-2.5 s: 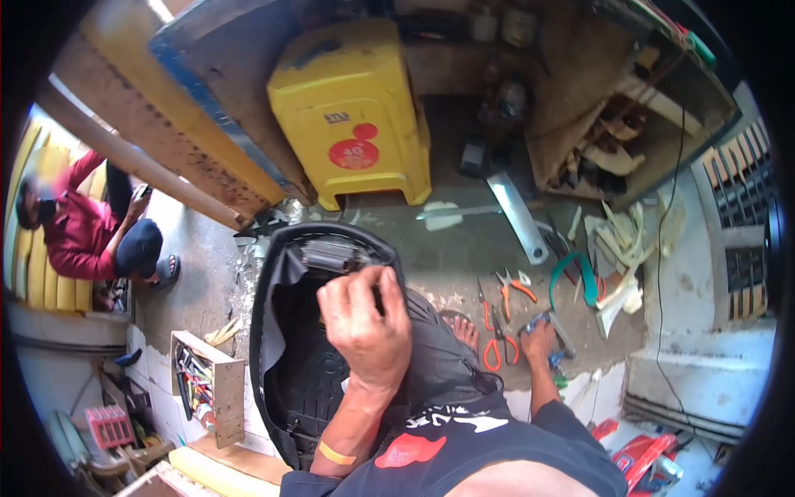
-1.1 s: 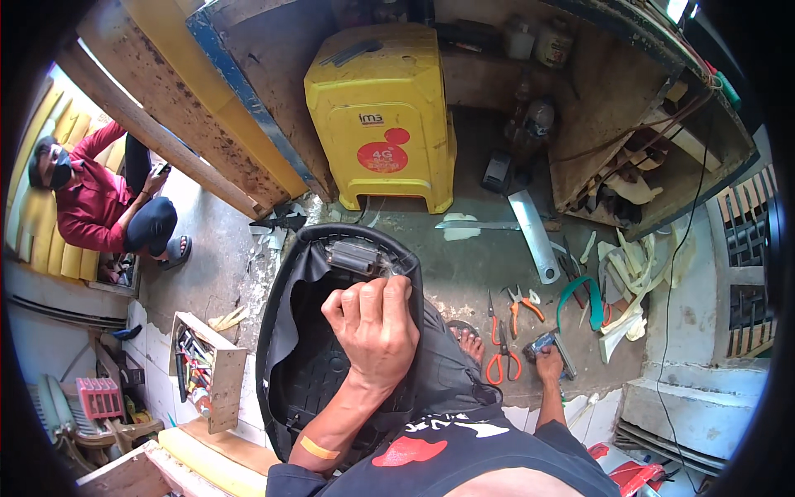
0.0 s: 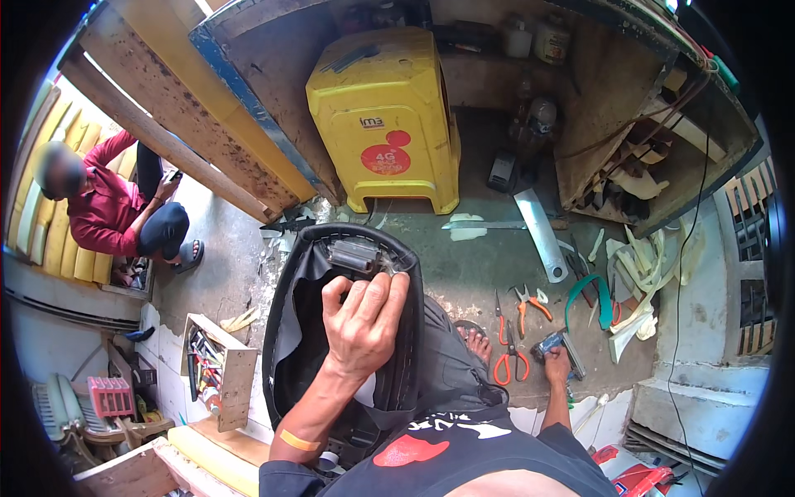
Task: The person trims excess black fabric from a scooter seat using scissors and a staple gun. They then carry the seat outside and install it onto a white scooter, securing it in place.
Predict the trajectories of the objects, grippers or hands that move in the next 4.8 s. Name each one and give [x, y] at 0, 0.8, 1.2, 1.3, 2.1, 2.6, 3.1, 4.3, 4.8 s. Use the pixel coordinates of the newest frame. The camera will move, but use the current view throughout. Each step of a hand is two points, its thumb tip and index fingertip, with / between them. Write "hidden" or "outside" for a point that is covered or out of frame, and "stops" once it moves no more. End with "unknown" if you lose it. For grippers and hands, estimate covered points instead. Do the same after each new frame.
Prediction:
black scooter seat: [333, 342] [346, 341] [332, 349] [337, 346] [349, 361] [349, 356] [346, 357] [339, 340] [348, 338]
blue pneumatic staple gun: [555, 352] [553, 353] [516, 335] [501, 349] [473, 332] [457, 343] [442, 349] [551, 364] [558, 387]
left hand: [393, 294]/[401, 277] [216, 292]/[223, 287] [310, 294]/[297, 241] [319, 291]/[309, 242] [347, 305]/[339, 257] [349, 302]/[339, 255] [349, 301]/[339, 257] [411, 312]/[432, 296] [398, 297]/[405, 297]
right hand: [546, 355]/[553, 350] [546, 365]/[566, 342] [545, 337]/[551, 327] [538, 343]/[546, 319] [524, 330]/[511, 291] [522, 336]/[510, 298] [513, 329]/[507, 301] [556, 370]/[570, 359] [503, 367]/[515, 349]

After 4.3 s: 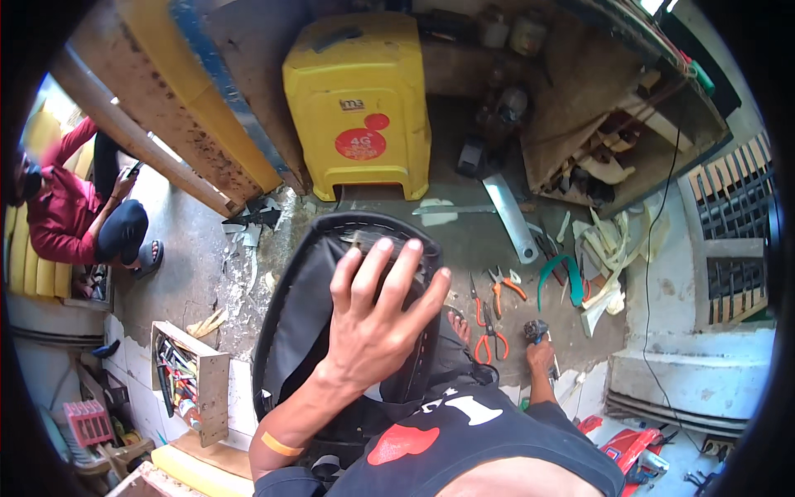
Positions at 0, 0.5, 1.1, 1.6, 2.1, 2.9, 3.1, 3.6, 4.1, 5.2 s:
black scooter seat: [338, 335] [346, 333] [344, 340] [348, 341] [338, 350] [344, 366] [345, 368] [340, 369] [336, 371] [324, 364]
blue pneumatic staple gun: [538, 338] [544, 361] stops
large orange-handled scissors: [491, 337] [488, 336] [501, 318] [524, 310] [395, 184] [550, 308] [540, 314] [527, 316] [508, 321] [463, 342]
left hand: [414, 296]/[436, 277] [397, 282]/[407, 281] [401, 284]/[406, 282] [355, 326]/[338, 307] [304, 357]/[267, 302] [443, 326]/[444, 316] [441, 316]/[440, 310] [455, 335]/[454, 327] [461, 355]/[459, 344] [483, 352]/[476, 345]
right hand: [532, 346]/[544, 333] [480, 347]/[490, 328] [478, 342]/[440, 324] [474, 348]/[462, 284] [393, 211]/[386, 179] [541, 370]/[527, 346] [536, 356]/[525, 356] [537, 338]/[521, 361] [512, 351]/[526, 357] [499, 346]/[512, 317]

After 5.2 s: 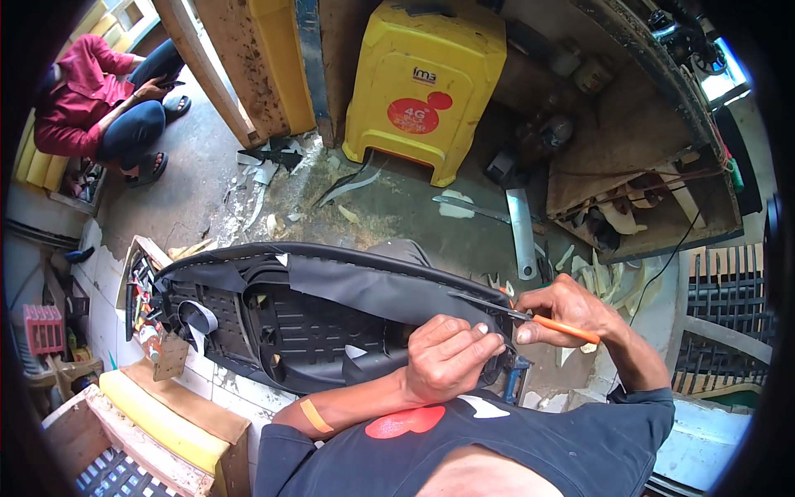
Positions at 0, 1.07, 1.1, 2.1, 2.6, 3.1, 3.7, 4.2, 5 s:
black scooter seat: [325, 321] [314, 316] [314, 316] [322, 311] [318, 296] [293, 302] [294, 249] [290, 245] [294, 237]
large orange-handled scissors: [532, 319] [514, 313] [512, 313] [515, 318] [407, 253] [473, 240] [440, 298] [441, 355] [436, 373]
left hand: [499, 345]/[501, 336] [503, 372]/[500, 365] [506, 380]/[503, 373] [510, 399]/[508, 389] [501, 411]/[497, 401] [216, 332]/[195, 327] [327, 293]/[318, 282] [388, 312]/[386, 320] [392, 318]/[391, 325]
right hand: [516, 343]/[526, 321] [494, 343]/[519, 317] [491, 342]/[517, 321] [503, 339]/[508, 326] [379, 278]/[389, 242] [457, 239]/[441, 230] [418, 293]/[422, 277] [445, 353]/[424, 362] [442, 373]/[418, 385]

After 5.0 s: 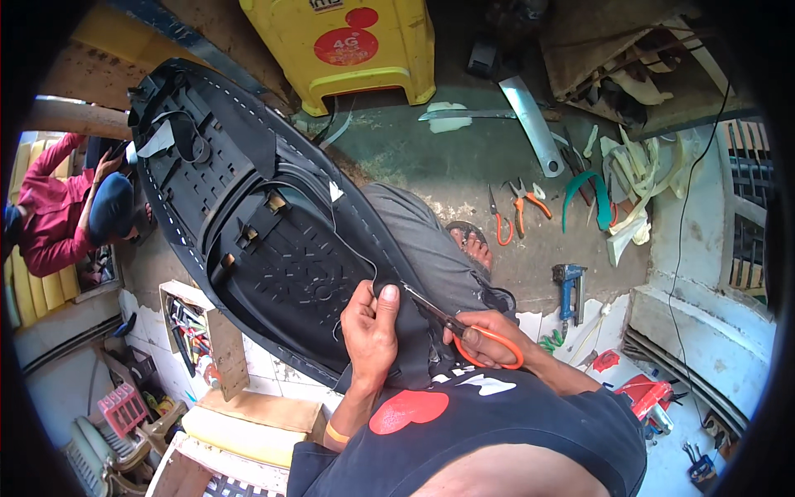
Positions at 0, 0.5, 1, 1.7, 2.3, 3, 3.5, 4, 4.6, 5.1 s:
black scooter seat: [276, 230] [274, 226] [274, 221] [267, 217] [268, 219] [257, 224] [254, 227] [252, 228] [250, 235] [243, 243]
large orange-handled scissors: [462, 331] [456, 322] [466, 325] [455, 302] [441, 299] [447, 298] [435, 291] [429, 284] [406, 260] [426, 278]
left hand: [392, 286]/[396, 292] [399, 295]/[404, 277] [388, 286]/[399, 293] [385, 289]/[399, 280] [400, 302]/[414, 289] [341, 294]/[356, 252] [371, 310]/[384, 278] [391, 339]/[410, 304] [394, 351]/[414, 307] [376, 352]/[395, 307]
right hand: [465, 334]/[450, 344] [454, 316]/[440, 331] [469, 326]/[450, 340] [452, 299]/[442, 318] [441, 281]/[424, 308] [452, 281]/[427, 306] [436, 270]/[416, 296] [429, 260]/[412, 285] [401, 235]/[398, 258] [424, 235]/[410, 261]

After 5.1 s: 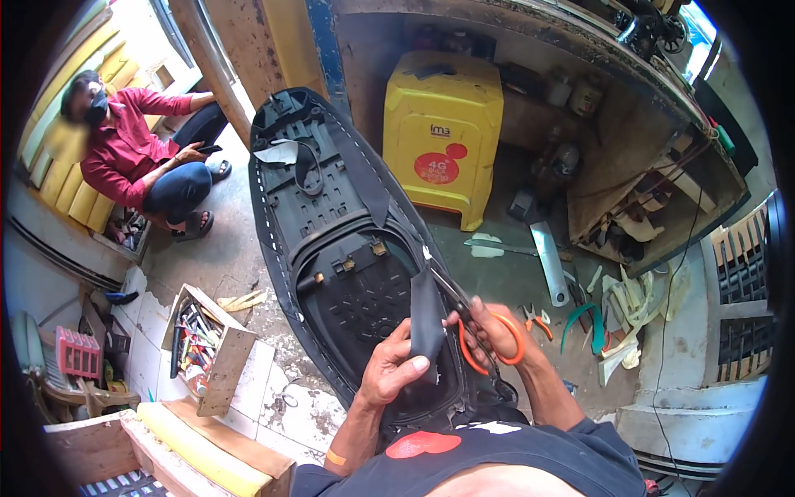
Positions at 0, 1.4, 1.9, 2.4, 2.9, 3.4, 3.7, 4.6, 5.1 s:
black scooter seat: [354, 261] [367, 264] [365, 259] [363, 254] [369, 253] [339, 274] [353, 258] [386, 300] [380, 298]
blue pneumatic staple gun: [569, 389] [569, 389] [569, 389] [569, 389] [569, 389] [558, 397] [564, 387] [504, 351] [527, 336]
large orange-handled scissors: [475, 321] [525, 322] [521, 327] [514, 320] [526, 329] [533, 345] stops
left hand: [427, 367]/[446, 341] [397, 279]/[395, 260] [416, 296]/[425, 258] [413, 295]/[428, 259] [408, 247]/[394, 223] [257, 278]/[250, 258] [283, 259]/[270, 218] [334, 284]/[319, 236] [328, 282]/[312, 239]
right hand: [476, 295]/[454, 323] [496, 320]/[509, 318] [493, 336]/[505, 331] [489, 335]/[502, 330] [502, 338]/[513, 333] [545, 401]/[566, 384] [554, 390]/[561, 389] [495, 381]/[485, 357] [517, 375]/[510, 356]

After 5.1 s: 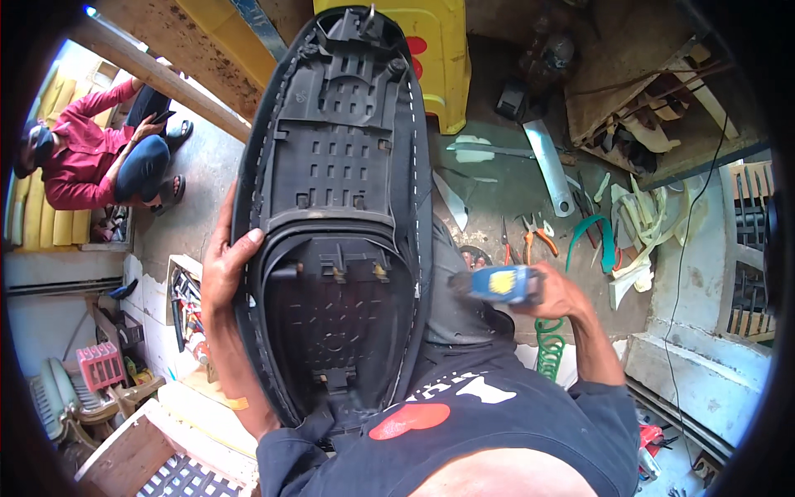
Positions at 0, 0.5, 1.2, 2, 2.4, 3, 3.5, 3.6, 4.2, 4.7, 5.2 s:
blue pneumatic staple gun: [503, 286] [571, 316] [569, 323] stops
large orange-handled scissors: [527, 276] [527, 276] [528, 281] [471, 289] [430, 340] [422, 327] [422, 311] [423, 301] [418, 291] [407, 291] [401, 287]
left hand: [262, 233]/[246, 184] [245, 223]/[232, 201] [392, 237]/[413, 223] [390, 234]/[395, 225] [395, 233]/[398, 221] [393, 233]/[395, 223] [384, 235]/[389, 225] stops
right hand: [511, 309]/[503, 284] [534, 313]/[544, 297] [524, 294]/[535, 273] [470, 329]/[465, 289] [446, 336]/[424, 330] [442, 314]/[418, 315] [439, 291]/[417, 295] [435, 284]/[416, 290] [412, 280]/[422, 288] [421, 262]/[404, 296] [427, 258]/[403, 293]

